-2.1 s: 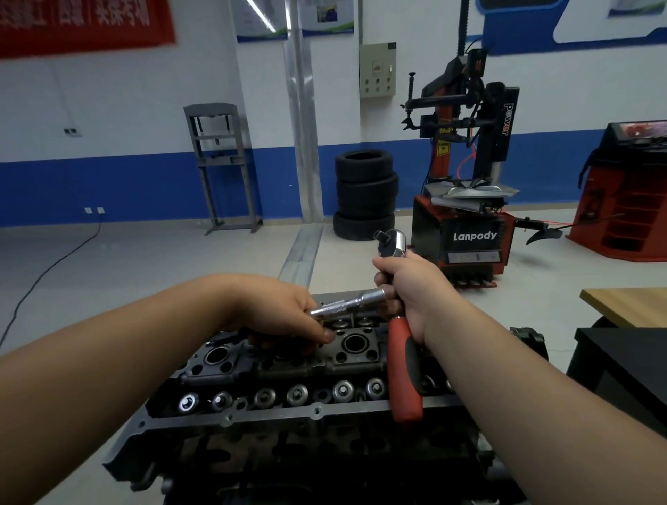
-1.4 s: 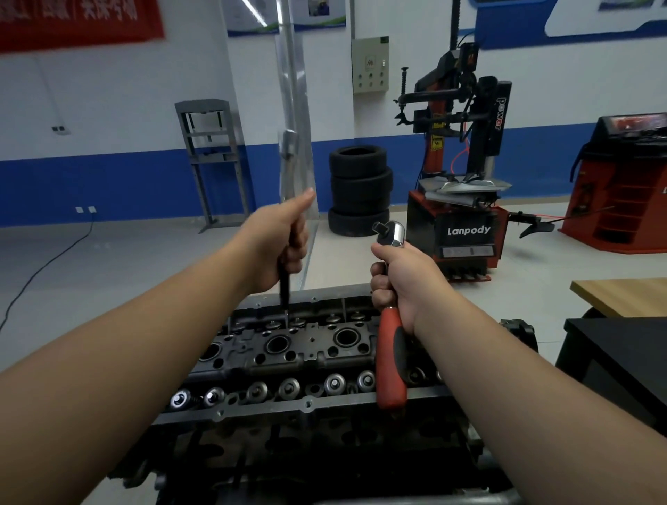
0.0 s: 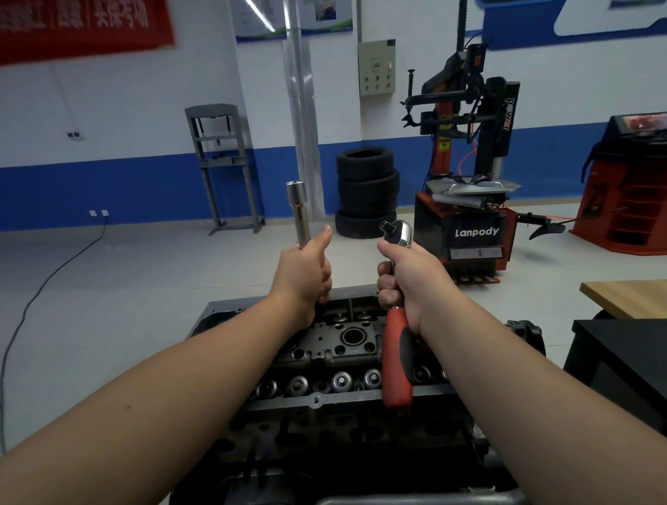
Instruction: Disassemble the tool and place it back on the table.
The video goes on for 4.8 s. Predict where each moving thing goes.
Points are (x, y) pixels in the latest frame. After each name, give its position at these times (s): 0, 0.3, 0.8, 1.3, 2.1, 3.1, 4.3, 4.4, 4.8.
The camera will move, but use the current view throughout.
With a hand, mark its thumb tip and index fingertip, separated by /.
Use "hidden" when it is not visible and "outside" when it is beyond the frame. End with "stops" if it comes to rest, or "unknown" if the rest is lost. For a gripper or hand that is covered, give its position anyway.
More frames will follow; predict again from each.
red-handled ratchet wrench: (396, 315) (395, 315) (395, 315) (395, 316) (395, 315) (396, 316) (381, 297) (385, 299) (385, 305)
chrome extension bar: (300, 221) (305, 219) (304, 219) (320, 224) (328, 223) (271, 230) (249, 216) (254, 215) (258, 214)
black bit socket with chrome base: hidden hidden hidden (323, 298) (324, 300) (310, 297) (295, 280) stops
left hand: (327, 227)/(320, 265) (335, 231)/(322, 268) (338, 240)/(321, 269) (359, 263)/(336, 291) (358, 268)/(339, 283) (309, 249)/(311, 272) (247, 208)/(287, 247) (251, 208)/(290, 252) (263, 213)/(294, 259)
right hand: (375, 248)/(379, 247) (373, 247)/(378, 247) (375, 246)/(377, 245) (372, 246)/(375, 247) (373, 246)/(376, 247) (372, 243)/(375, 245) (342, 245)/(346, 249) stops

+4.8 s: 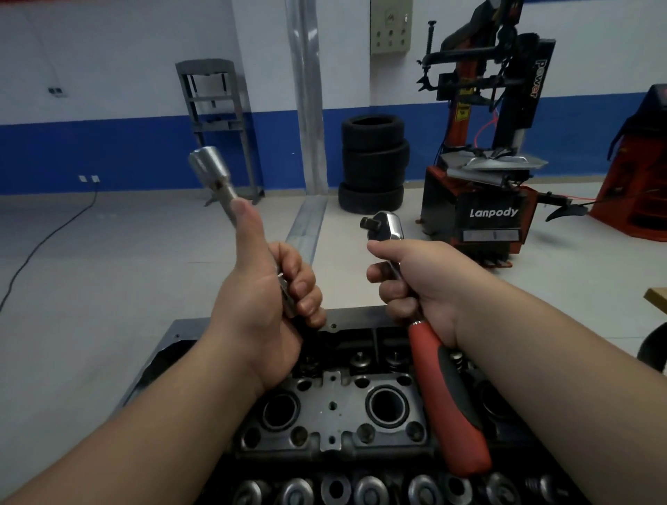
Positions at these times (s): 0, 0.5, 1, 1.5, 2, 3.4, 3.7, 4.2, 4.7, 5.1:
red-handled ratchet wrench: (424, 337) (421, 340) (420, 340) (419, 339) (417, 338) (414, 328) (412, 326) (413, 319) (436, 309) (446, 278)
chrome extension bar: (231, 203) (254, 217) (293, 221) (262, 205) (267, 207) (312, 255) (287, 243) (325, 208) (380, 196) (447, 176)
black bit socket with chrome base: (293, 310) (309, 318) (309, 324) (309, 329) (307, 324) hidden (324, 342) (335, 311) (355, 318) (371, 276)
left hand: (240, 201)/(293, 276) (272, 213)/(311, 292) (339, 237)/(333, 303) (299, 203)/(310, 283) (304, 205)/(310, 287) (358, 338)/(346, 348) (349, 323)/(341, 334) (362, 275)/(352, 292) (373, 362)/(335, 357) (385, 379)/(325, 393)
right hand: (364, 248)/(373, 258) (359, 254)/(365, 262) (356, 252)/(363, 261) (344, 270)/(359, 272) (343, 269)/(358, 273) (346, 268)/(358, 277) (341, 267)/(353, 277) (333, 252)/(345, 240) (351, 205)/(355, 189) (427, 162)/(436, 177)

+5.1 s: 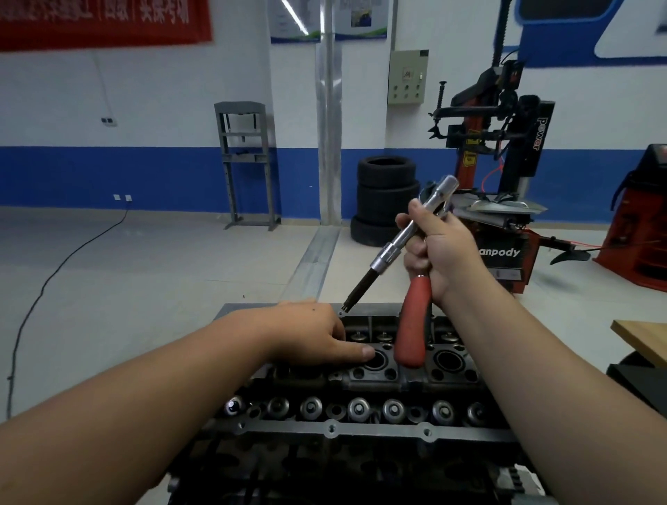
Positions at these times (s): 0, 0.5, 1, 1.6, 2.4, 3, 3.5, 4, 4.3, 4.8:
red-handled ratchet wrench: (420, 281) (392, 306) (384, 305) (392, 300) (389, 304) (396, 309) (403, 302) (404, 307) (405, 315) (412, 320)
chrome extension bar: (422, 213) (364, 237) (352, 235) (351, 236) (336, 238) (344, 237) (360, 236) (324, 237) (277, 221) (266, 230)
black bit socket with chrome base: (370, 277) (351, 311) (345, 308) (344, 306) (340, 309) (343, 305) (351, 304) (336, 308) (318, 293) (314, 288)
left hand: (375, 346)/(332, 359) (368, 341)/(333, 354) (352, 330)/(334, 347) (357, 325)/(343, 335) (353, 325)/(341, 324) (359, 306)/(358, 303) (368, 298)/(351, 292) (349, 284)/(345, 291) (316, 249)/(319, 267) (310, 254)/(316, 269)
right hand: (409, 204)/(415, 214) (348, 237)/(356, 231) (333, 250)/(344, 218) (334, 252)/(341, 225) (321, 255)/(325, 238) (325, 273)/(332, 259) (350, 234)/(355, 237) (351, 247)/(352, 241) (360, 260)/(362, 260) (364, 261)/(366, 267)

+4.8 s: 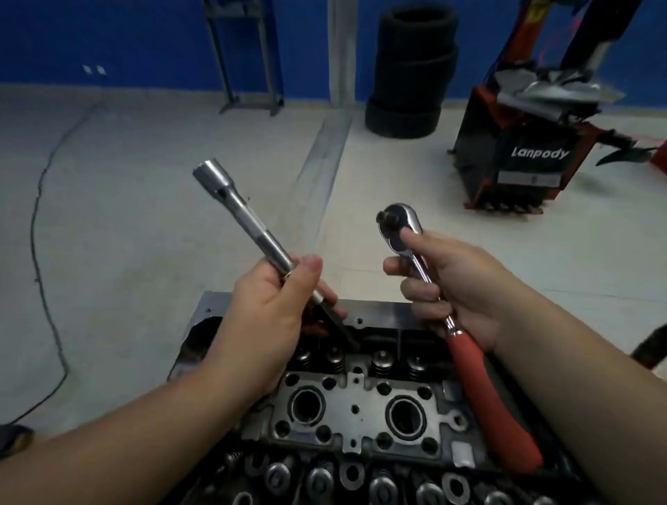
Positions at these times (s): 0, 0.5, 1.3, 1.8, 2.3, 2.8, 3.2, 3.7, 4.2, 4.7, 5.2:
red-handled ratchet wrench: (459, 338) (472, 320) (504, 358) outside outside outside outside outside outside outside hidden
chrome extension bar: (240, 211) (219, 212) outside (12, 299) (26, 370) (68, 344) (154, 336) (205, 325) (235, 325) (302, 340) outside
black bit socket with chrome base: (321, 306) (314, 301) (122, 283) (195, 368) (206, 390) (238, 409) (315, 415) (323, 422) (307, 450) (295, 486) outside
left hand: (313, 250)/(324, 271) (285, 240)/(302, 263) (39, 210)/(92, 239) (109, 299)/(159, 317) (115, 350)/(166, 361) (166, 346)/(200, 365) (245, 343)/(276, 361) (282, 344)/(298, 360) (293, 355)/(306, 382) (331, 392)/(332, 415) outside
right hand: (395, 238)/(398, 248) (413, 226)/(397, 250) (420, 239)/(398, 246) (418, 321)/(403, 336) (477, 411)/(458, 411) (433, 397)/(413, 390) (429, 419)/(419, 419) (428, 422)/(440, 378) (425, 453)/(446, 383) (437, 467)/(464, 373) outside

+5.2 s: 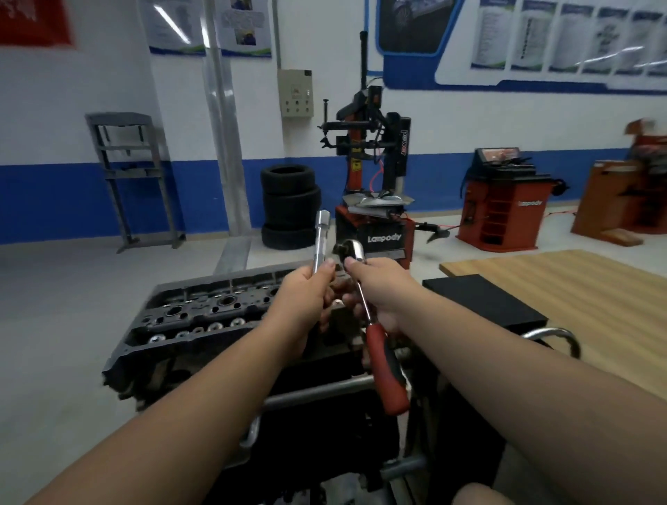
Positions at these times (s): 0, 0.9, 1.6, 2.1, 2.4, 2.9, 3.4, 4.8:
red-handled ratchet wrench: (373, 326) outside outside outside stops
chrome extension bar: (321, 239) outside outside outside outside outside outside outside
black bit socket with chrome base: (357, 370) (666, 478) outside outside outside outside outside outside
left hand: (330, 261)/(335, 280) outside outside outside outside outside outside outside
right hand: (343, 261)/(337, 277) outside outside outside outside outside outside outside

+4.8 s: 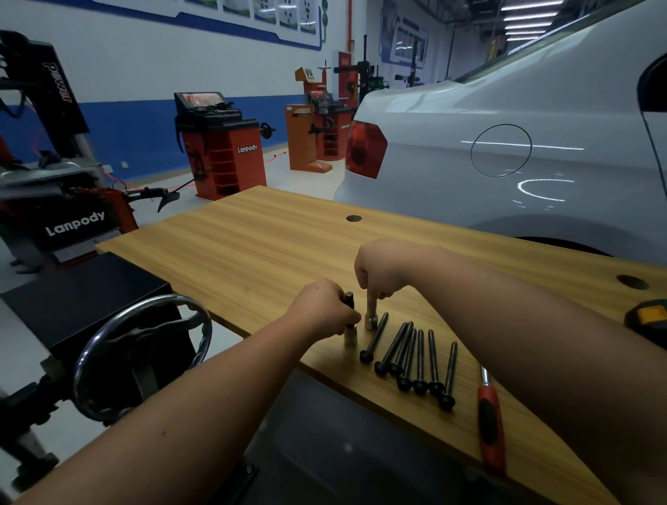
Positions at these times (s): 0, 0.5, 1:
left hand: (356, 313)/(349, 313) (344, 341)/(336, 324) unknown
right hand: (372, 292)/(369, 288) (385, 291)/(367, 248) unknown

